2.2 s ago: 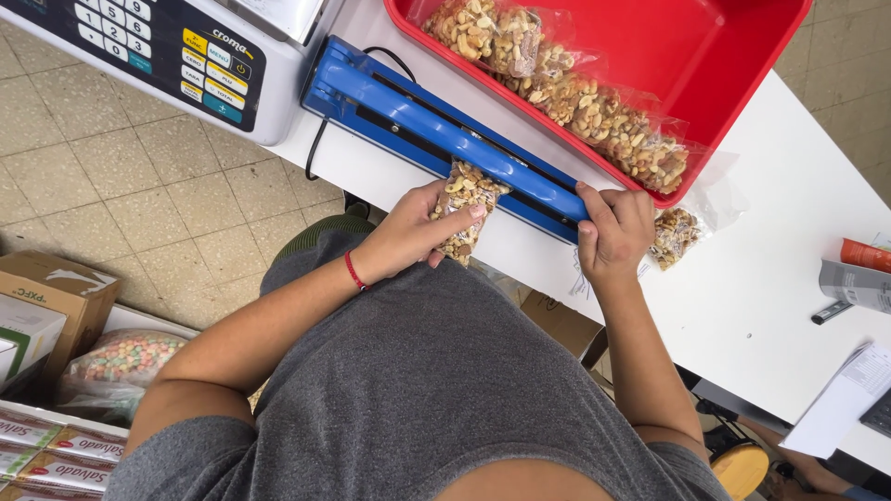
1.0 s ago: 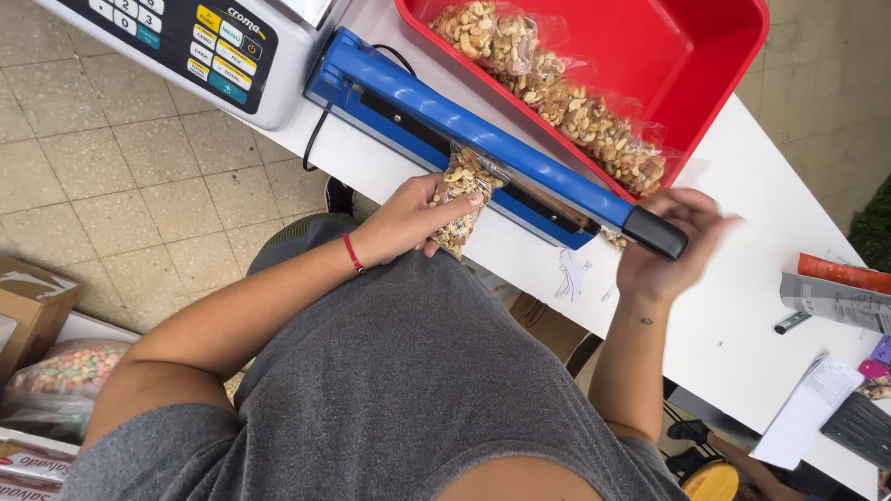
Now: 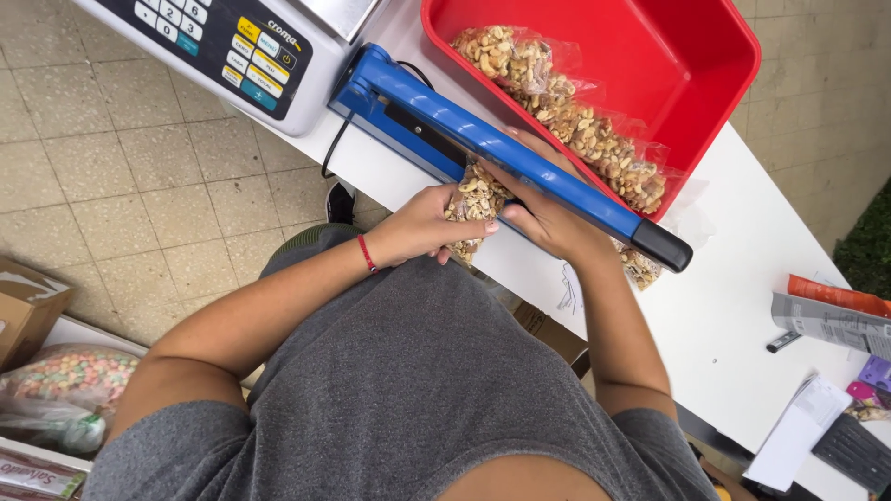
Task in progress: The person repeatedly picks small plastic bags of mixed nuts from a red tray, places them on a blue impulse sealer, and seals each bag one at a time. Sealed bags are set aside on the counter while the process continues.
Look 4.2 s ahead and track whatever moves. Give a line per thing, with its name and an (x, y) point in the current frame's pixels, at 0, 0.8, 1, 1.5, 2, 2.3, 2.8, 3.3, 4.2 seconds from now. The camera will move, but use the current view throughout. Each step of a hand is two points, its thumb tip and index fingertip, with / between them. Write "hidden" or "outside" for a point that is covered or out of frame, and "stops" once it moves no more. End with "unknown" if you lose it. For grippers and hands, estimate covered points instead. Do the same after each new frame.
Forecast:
small clear bag of mixed nuts: (473, 209) (475, 208) (475, 210) (477, 209) (478, 211) (475, 214) (588, 123) outside outside
small clear bag of mixed nuts: (483, 49) (483, 49) (483, 49) (483, 49) (483, 49) (483, 49) (483, 49) (483, 49) (498, 14)
left hand: (497, 227)/(479, 219) (495, 224)/(486, 219) (494, 224)/(486, 219) (497, 224)/(485, 216) (497, 221)/(485, 216) (497, 225)/(484, 221) (596, 182)/(611, 111) outside outside
right hand: (498, 204)/(478, 152) (485, 158)/(507, 98) (483, 156)/(498, 102) (519, 180)/(535, 147) (526, 183)/(545, 148) (544, 189)/(566, 148) (642, 256)/(642, 242) (630, 287)/(629, 278) (513, 270)/(502, 254)

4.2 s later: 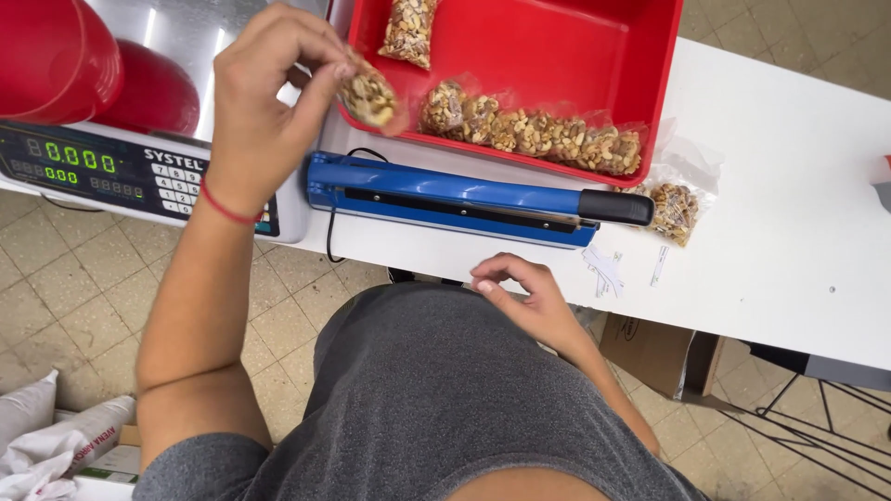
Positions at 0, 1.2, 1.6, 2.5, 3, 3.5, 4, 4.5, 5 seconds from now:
small clear bag of mixed nuts: (368, 95) (471, 263) (464, 263) (476, 259) (471, 262) (477, 266) (487, 263) (473, 259) (459, 273)
left hand: (348, 61)/(345, 72) (466, 271)/(470, 239) (463, 271)/(469, 241) (455, 251)/(460, 254) (465, 293)/(475, 227) (486, 280)/(494, 251) (480, 264)/(484, 254) (453, 253)/(459, 246) (462, 298)/(475, 240)
right hand: (481, 284)/(471, 273) (476, 273)/(487, 242) (468, 273)/(478, 250) (492, 261)/(495, 257) (490, 265)/(492, 262) (500, 267)/(502, 265) (488, 263)/(491, 254) (486, 257)/(488, 253) (468, 264)/(465, 264)

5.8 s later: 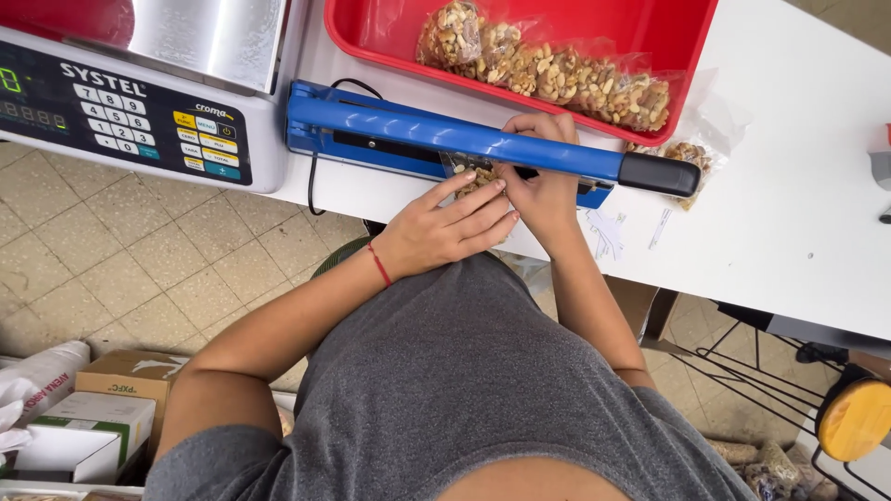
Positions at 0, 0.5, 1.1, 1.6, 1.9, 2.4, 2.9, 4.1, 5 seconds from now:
small clear bag of mixed nuts: (476, 188) (472, 205) (469, 204) (471, 203) (471, 204) (462, 204) stops
left hand: (497, 238)/(517, 214) (473, 248)/(496, 195) (471, 248)/(497, 190) (472, 246)/(493, 181) (466, 245)/(492, 183) (445, 249)/(437, 197) (475, 213)/(476, 202) (480, 214)/(471, 209) (477, 210)/(472, 209)
right hand: (493, 141)/(501, 145) (503, 142)/(509, 153) (506, 144)/(512, 154) (510, 146)/(516, 151) (500, 168)/(502, 154) (482, 227)/(478, 150) (484, 226)/(475, 149) (480, 210)/(462, 139) (477, 227)/(460, 155)

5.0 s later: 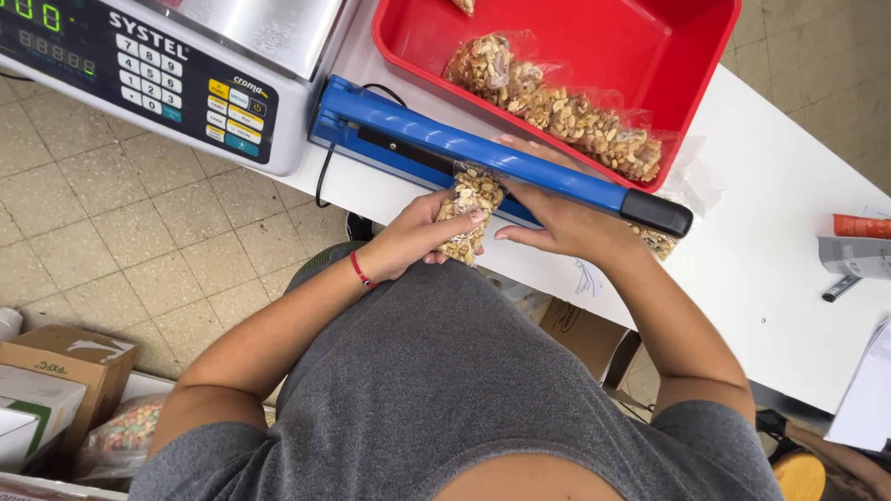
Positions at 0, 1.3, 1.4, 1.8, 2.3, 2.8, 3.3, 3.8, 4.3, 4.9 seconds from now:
left hand: (488, 216)/(480, 217) (474, 239)/(499, 190) (472, 241)/(499, 188) (453, 246)/(497, 189) (464, 243)/(484, 201) (462, 234)/(484, 199) (463, 226)/(487, 200) (463, 223)/(485, 199) (461, 216)/(487, 198) (460, 210)/(486, 196)
right hand: (483, 234)/(479, 165) (475, 241)/(473, 144) (485, 237)/(481, 148) (503, 245)/(513, 172) (504, 240)/(518, 173) (702, 231)/(655, 188) (585, 202)/(575, 176) (582, 206)/(569, 174) stops

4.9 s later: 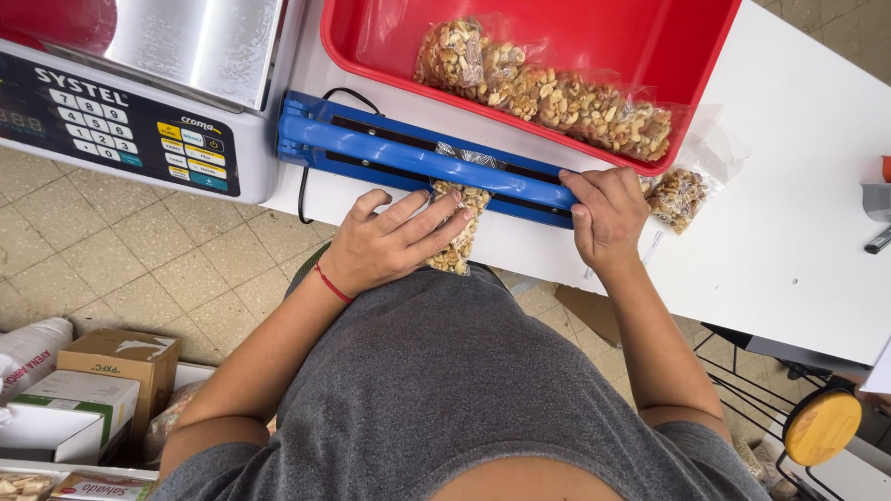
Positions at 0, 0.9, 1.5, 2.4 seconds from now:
right hand: (578, 210)/(560, 173) (702, 244)/(635, 184) (504, 242)/(493, 194) (458, 226)/(431, 177)

